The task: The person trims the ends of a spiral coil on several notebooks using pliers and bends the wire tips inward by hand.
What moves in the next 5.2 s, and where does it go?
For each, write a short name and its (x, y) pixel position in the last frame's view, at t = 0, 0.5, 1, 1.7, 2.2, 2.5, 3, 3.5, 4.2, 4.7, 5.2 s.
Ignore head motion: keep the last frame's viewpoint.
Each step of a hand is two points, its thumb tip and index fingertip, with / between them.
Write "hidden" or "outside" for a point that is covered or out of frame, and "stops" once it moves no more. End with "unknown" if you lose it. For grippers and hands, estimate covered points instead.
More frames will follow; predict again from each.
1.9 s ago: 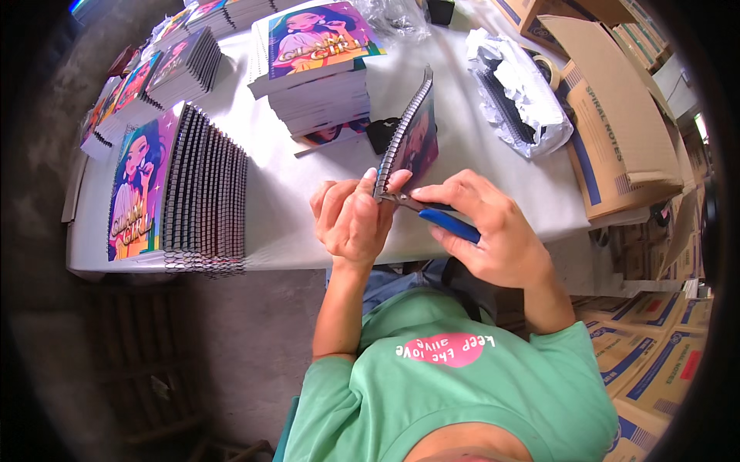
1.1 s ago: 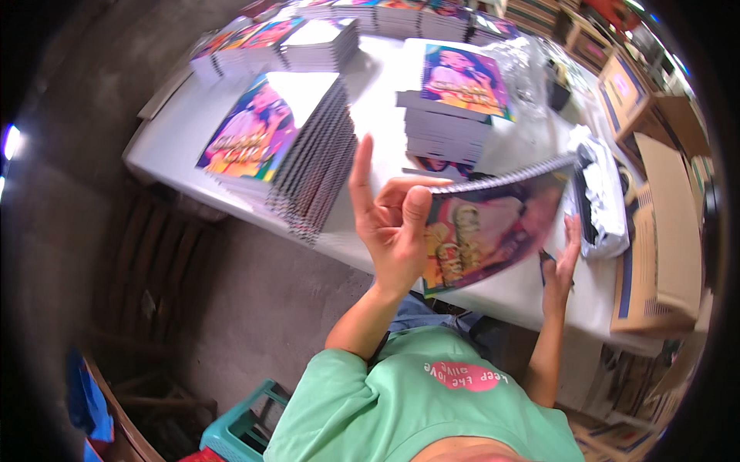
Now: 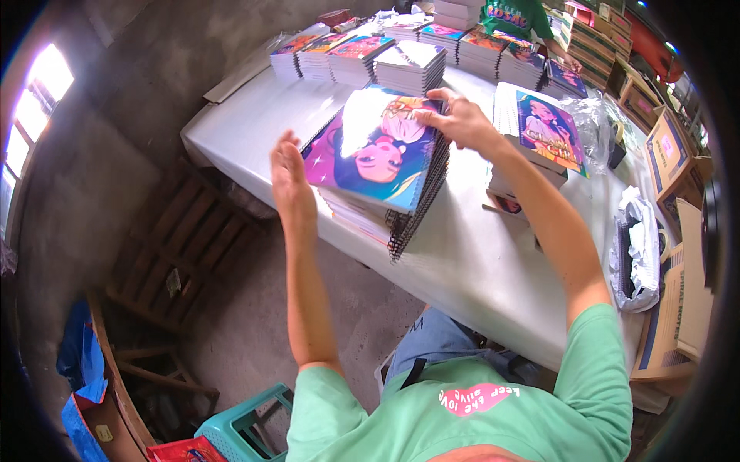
Glam Girl notebook: (372, 148) (380, 141) (377, 139) (377, 130) stops
Glam Girl notebook: (546, 129) (546, 129) (546, 129) (543, 133) (567, 136) (573, 144) (576, 148) (567, 151) (556, 114) (580, 125) (517, 257)
left hand: (282, 142)/(285, 129) (280, 143)/(307, 133) (274, 156)/(310, 141) (528, 135)/(496, 117) (521, 138)/(491, 120) (535, 140)/(498, 119) (513, 115)/(493, 85) (514, 121)/(491, 99) (531, 111)/(500, 91) (547, 132)/(544, 118) (503, 258)/(502, 240)
right hand: (416, 117)/(432, 98) (466, 83)/(428, 96) (458, 82)/(422, 98) (563, 125)/(558, 135) (580, 136)/(580, 131) (589, 145)/(594, 136) (596, 153)/(606, 142) (588, 153)/(590, 146) (569, 119)/(588, 112) (616, 143)/(647, 148) (551, 284)/(568, 256)

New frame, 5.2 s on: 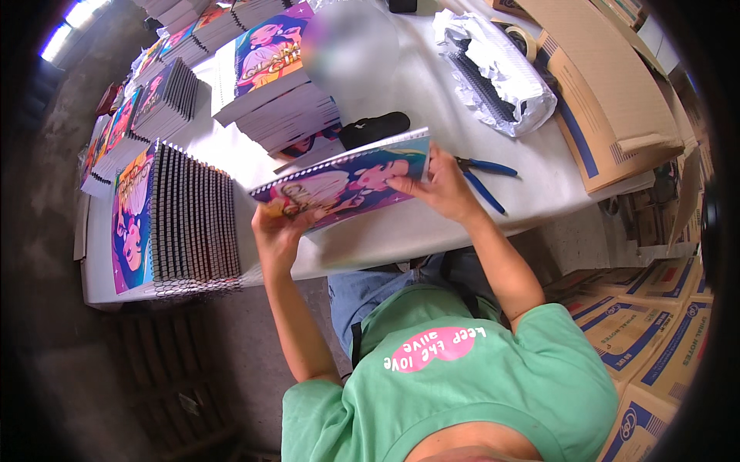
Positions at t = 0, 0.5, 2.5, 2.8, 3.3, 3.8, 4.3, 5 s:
black rubber pad: (373, 129) (373, 129) (373, 129) (373, 129) (373, 129) (384, 119) (452, 149) (437, 136)
Glam Girl notebook: (347, 185) (355, 185) (349, 182) (347, 184) (343, 185) (340, 201) (337, 191) (351, 195)
black spiral coil: hidden hidden (452, 155) (453, 160) (456, 170) (477, 190) (472, 188) (434, 170)
left hand: (317, 209)/(301, 195) (341, 209)/(321, 197) (413, 169)/(401, 148) (409, 169)/(383, 144) (409, 176)/(386, 166) (414, 196)/(384, 191) (422, 193)/(377, 189) (377, 194)/(316, 178)
right hand: (391, 189)/(395, 143) (405, 187)/(412, 155) (439, 167)/(431, 150) (435, 173)/(427, 144) (450, 159)/(433, 163) (410, 122)/(393, 112) (466, 153)/(449, 165) (414, 147)/(401, 143)

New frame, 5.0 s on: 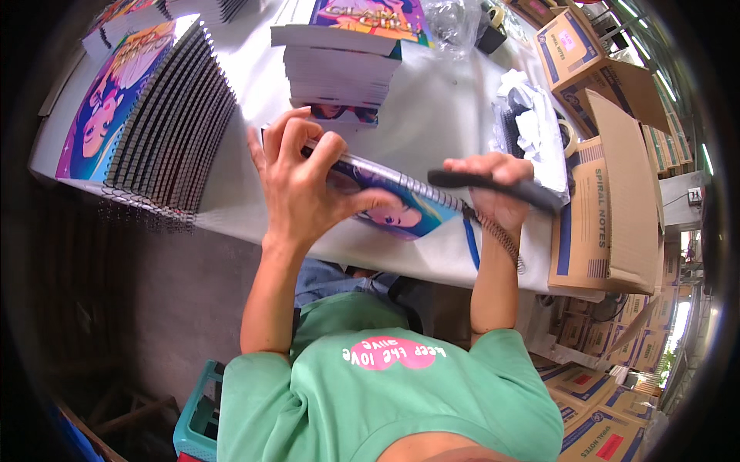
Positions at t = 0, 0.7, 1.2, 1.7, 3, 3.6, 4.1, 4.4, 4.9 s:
blue-handled pliers: (472, 233) (472, 233) hidden hidden (423, 210) (445, 218) hidden hidden hidden
black rubber pad: (495, 187) (412, 170) (372, 129) (361, 130) (426, 114) stops
Glam Girl notebook: (370, 191) (381, 188) (393, 198) (387, 200) (415, 138) (377, 136) (138, 106) (117, 102) (108, 97)
black spiral coil: (465, 210) (448, 206) (435, 204) (406, 182) (432, 126) (392, 83) (49, 78) (68, 105) (76, 103)
left hand: (394, 203)/(345, 155) (389, 185)/(336, 134) (380, 187)/(327, 133) (373, 186)/(307, 122) (370, 167)/(370, 141) (264, 141)/(230, 105) unknown
right hand: (453, 178)/(447, 169) (425, 149)/(411, 141) (401, 139)/(389, 129) (369, 135)/(339, 118) (403, 240)/(405, 193) (439, 231)/(451, 203) outside (176, 8)/(183, 2) (180, 9)/outside

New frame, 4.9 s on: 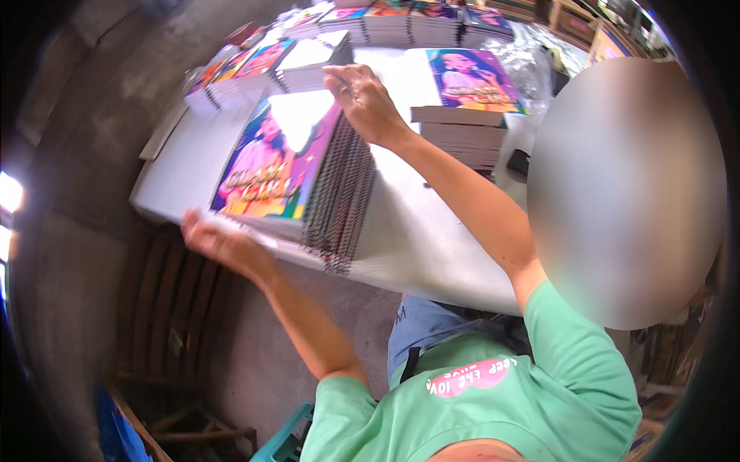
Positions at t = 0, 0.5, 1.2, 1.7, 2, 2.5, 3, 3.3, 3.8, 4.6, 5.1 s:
Glam Girl notebook: (472, 80) (464, 79) (469, 67) (486, 71) (503, 99) (470, 224) (469, 222) (480, 222) stops
black spiral coil: hidden hidden hidden hidden hidden hidden hidden hidden (589, 171) (575, 217) (573, 230)
black spiral coil: hidden hidden hidden hidden hidden hidden hidden hidden (579, 170) (586, 193) (586, 193)
left hand: (199, 231)/(194, 212) (442, 96)/(405, 88) (419, 72)/(400, 67) (436, 83)/(386, 65) (482, 125)/(465, 104) (459, 240)/(453, 220) (528, 226)/(532, 200) (536, 229)/(538, 212) (545, 238)/(542, 207) (551, 239)/(539, 215) (551, 236)/(541, 220)
right hand: (330, 84)/(331, 71) (494, 69)/(490, 79) (496, 61)/(494, 51) (512, 71)/(514, 66) (536, 130)/(547, 114) (515, 241)/(522, 215) (538, 246)/(533, 213) (589, 174)/(591, 166) (588, 171)/(584, 157) (573, 227)/(567, 211) (569, 230)/(563, 219)

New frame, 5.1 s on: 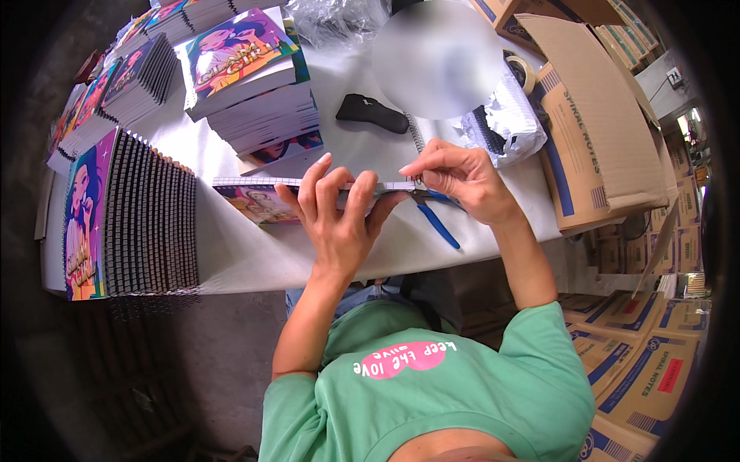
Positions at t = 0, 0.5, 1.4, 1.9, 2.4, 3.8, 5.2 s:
black rubber pad: (372, 113) (372, 113) (363, 106) (464, 189) (382, 165) (382, 179) (288, 151)
Glam Girl notebook: (312, 198) (313, 195) (313, 195) (304, 200) (303, 202) (325, 213) (346, 217)
black spiral coil: (425, 180) (427, 188) (437, 192) (436, 202) (449, 200) (401, 209) (354, 193)
left hand: (399, 192)/(373, 180) (397, 192)/(372, 175) (396, 199)/(359, 172) (388, 198)/(338, 197) (389, 208)/(336, 184) (337, 205)/(274, 181) (309, 194)/(265, 177)
right hand: (421, 181)/(405, 170) (423, 187)/(401, 172) (387, 121)/(369, 104) (431, 174)/(418, 171) (406, 154)/(392, 157) (338, 169)/(323, 161) (323, 143)/(298, 137)

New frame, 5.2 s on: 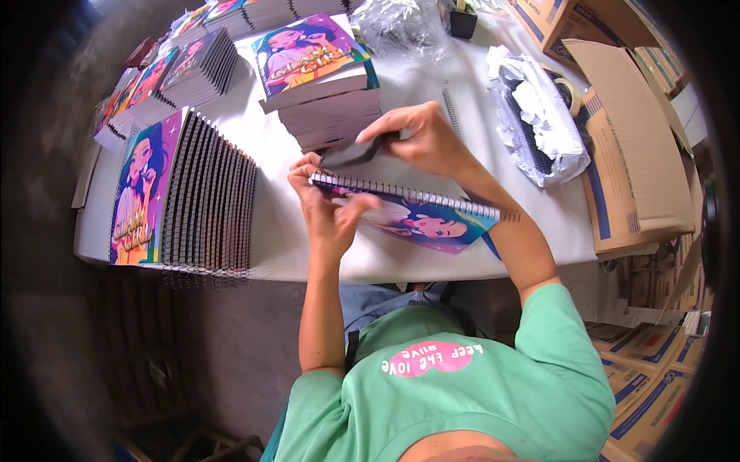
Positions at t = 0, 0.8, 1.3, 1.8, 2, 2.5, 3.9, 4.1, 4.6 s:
blue-handled pliers: (487, 237) (440, 238) (411, 260) (458, 234) stops
black rubber pad: (356, 151) hidden hidden hidden hidden (397, 154) stops
Glam Girl notebook: (407, 217) (390, 177) (397, 179) (373, 189) (366, 181) (164, 80) (148, 194) stops
Glam Girl notebook: (306, 53) (306, 53) (306, 53) (306, 53) (306, 53) (306, 53) (306, 53) (306, 53) (332, 53)
black spiral coil: (416, 196) (373, 172) (381, 173) (367, 143) (356, 115) (129, 126) (191, 199) (176, 187) (176, 187)
left hand: (377, 192)/(334, 172) (374, 195)/(357, 176) (365, 208)/(362, 181) (280, 211)/(232, 185) (209, 257)/(158, 218) (80, 271)/(68, 267) (107, 280)/(112, 240) (110, 369)/(97, 340) (295, 76)/(262, 81)
right hand: (391, 147)/(369, 139) (435, 264)/(436, 220) (414, 275)/(396, 232) (448, 245)/(458, 207) (450, 173)/(456, 118) (140, 12)/(140, 15) (158, 124)/(181, 96) (279, 33)/outside (355, 48)/(388, 62)

